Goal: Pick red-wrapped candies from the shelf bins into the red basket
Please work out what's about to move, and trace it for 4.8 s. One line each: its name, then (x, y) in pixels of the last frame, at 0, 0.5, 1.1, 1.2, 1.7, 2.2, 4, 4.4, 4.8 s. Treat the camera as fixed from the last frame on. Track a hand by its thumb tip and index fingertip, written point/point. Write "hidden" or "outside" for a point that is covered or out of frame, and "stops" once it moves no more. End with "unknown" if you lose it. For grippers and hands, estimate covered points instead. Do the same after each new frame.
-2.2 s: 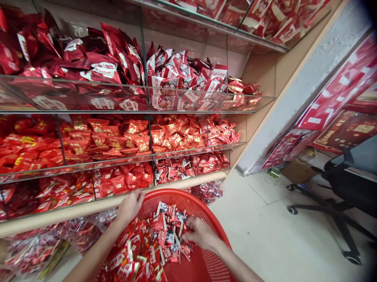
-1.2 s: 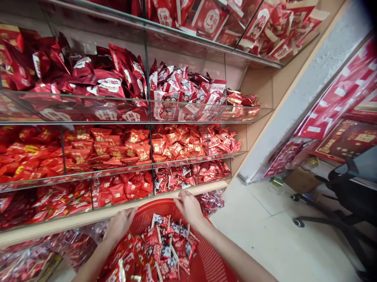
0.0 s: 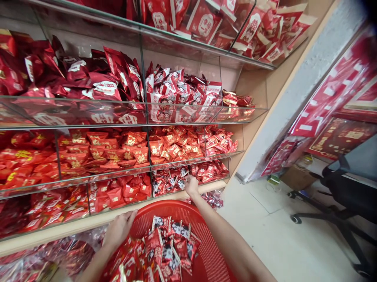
red plastic basket: (165, 252) (166, 272) (166, 272) (166, 272) (166, 272) (169, 265) (169, 236) (169, 256) (167, 263)
red candy with cartoon faces: (186, 181) (183, 208) (184, 219) (184, 223) (178, 220) hidden hidden hidden hidden
left hand: (136, 210)/(136, 219) (163, 211)/(165, 210) (180, 208)/(180, 213) (180, 209)/(179, 216) (180, 210)/(176, 218) (132, 207)/(132, 207) (127, 229)/(132, 217) (129, 227)/(127, 219) (130, 222)/(128, 218)
right hand: (185, 181)/(183, 178) (191, 205)/(191, 201) (193, 211)/(194, 217) (191, 213)/(192, 219) (185, 227)/(180, 220) (185, 218)/(180, 216) (174, 180)/(177, 170) (178, 179)/(177, 174) (183, 190)/(183, 192)

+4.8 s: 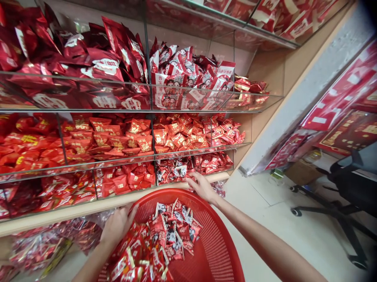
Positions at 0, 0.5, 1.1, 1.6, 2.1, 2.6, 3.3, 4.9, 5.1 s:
red plastic basket: (171, 246) (169, 251) (169, 249) (170, 249) (170, 233) (170, 231) (170, 245) (169, 249) (169, 250)
red and white candy packet: (191, 178) (183, 232) hidden hidden hidden hidden hidden hidden hidden
left hand: (135, 208)/(133, 203) (136, 208)/(133, 203) (135, 208)/(132, 203) (134, 210)/(132, 203) (132, 210)/(131, 203) (132, 216)/(133, 205) (132, 210)/(131, 206) (130, 213)/(128, 208) (129, 212)/(127, 210)
right hand: (186, 179)/(186, 181) (175, 230)/(181, 231) (189, 211)/(193, 216) (180, 209)/(180, 207) (176, 188)/(174, 183) (168, 183)/(174, 175) (194, 185)/(191, 187) (192, 225)/(188, 214) (192, 225)/(188, 214)

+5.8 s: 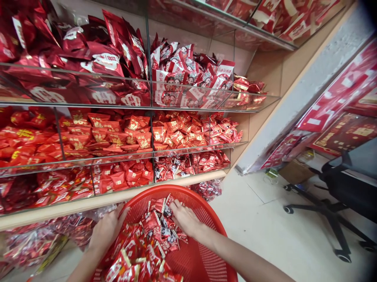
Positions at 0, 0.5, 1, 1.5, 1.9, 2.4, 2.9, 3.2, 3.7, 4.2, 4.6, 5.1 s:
red plastic basket: (165, 244) (165, 246) (167, 241) (167, 239) (167, 238) (166, 240) (161, 248) (161, 248) (161, 248) (166, 241) (166, 234) (166, 227)
red candy with cream ends: hidden hidden hidden hidden (173, 171) (182, 180) (182, 233) (181, 240) (190, 220) hidden hidden hidden
right hand: (178, 215)/(171, 211) (178, 227)/(181, 222) (173, 225)/(175, 227) (169, 176)/(169, 169) (172, 169)/(170, 172) (184, 180)/(185, 184) (191, 234)/(195, 240) (189, 244)/(194, 250) (194, 223)/(201, 232) (192, 212)/(186, 212) (190, 216)/(184, 216) (180, 181)/(176, 181)

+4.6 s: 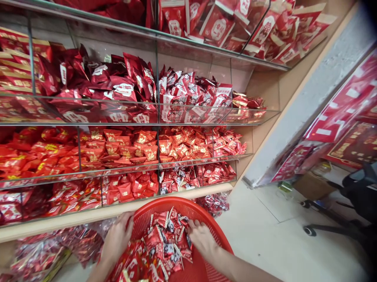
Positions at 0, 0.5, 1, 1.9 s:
red plastic basket: (171, 251) (171, 243) (168, 236) (170, 246)
right hand: (196, 233)/(189, 232) (185, 193)/(181, 193) (176, 181)/(171, 180) (204, 212)/(205, 218)

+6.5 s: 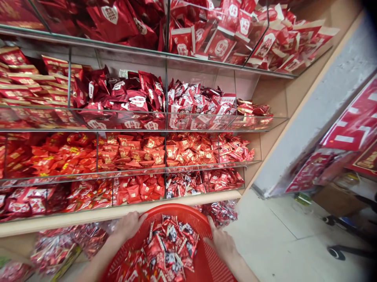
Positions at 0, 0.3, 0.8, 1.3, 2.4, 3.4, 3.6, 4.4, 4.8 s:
red plastic basket: (171, 253) (172, 251) (168, 242) (169, 244) (173, 245) (173, 241) (173, 241) (173, 237) (172, 245)
red candy with cartoon faces: hidden hidden hidden (193, 184) (186, 213) hidden hidden hidden hidden
right hand: (210, 237)/(208, 220) (200, 220)/(207, 218) (180, 192)/(181, 185) (195, 185)/(193, 182) (189, 207)/(187, 207) (181, 222)/(183, 215) (183, 226)/(185, 218) (189, 191)/(193, 188) (189, 193)/(192, 187)

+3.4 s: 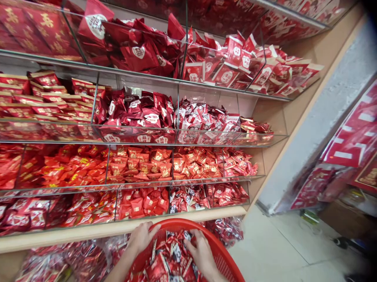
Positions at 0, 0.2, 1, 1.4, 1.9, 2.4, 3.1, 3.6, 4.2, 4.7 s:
red plastic basket: (178, 262) (179, 262) (178, 257) (178, 267) (180, 273) (178, 263) (183, 254) (178, 251) (180, 255) (179, 276)
red candy with cartoon faces: hidden hidden hidden (193, 207) (192, 209) (174, 232) hidden hidden hidden hidden
red candy with white emblem: hidden hidden hidden hidden hidden hidden hidden hidden (226, 200) (189, 240)
left hand: (159, 224)/(154, 231) (159, 224)/(154, 231) (159, 223)/(154, 230) (159, 224)/(154, 231) (159, 225)/(154, 231) (159, 225)/(153, 233) (159, 224)/(154, 230) (159, 224)/(153, 231) (159, 224)/(154, 231) (173, 224)/(175, 224)
right hand: (187, 240)/(188, 232) (189, 245)/(190, 236) (194, 206)/(197, 201) (193, 208)/(197, 201) (193, 218)/(195, 213) (172, 237)/(169, 231) (217, 203)/(214, 201) (218, 191)/(220, 198) (230, 199)/(231, 207) (198, 243)/(206, 254)

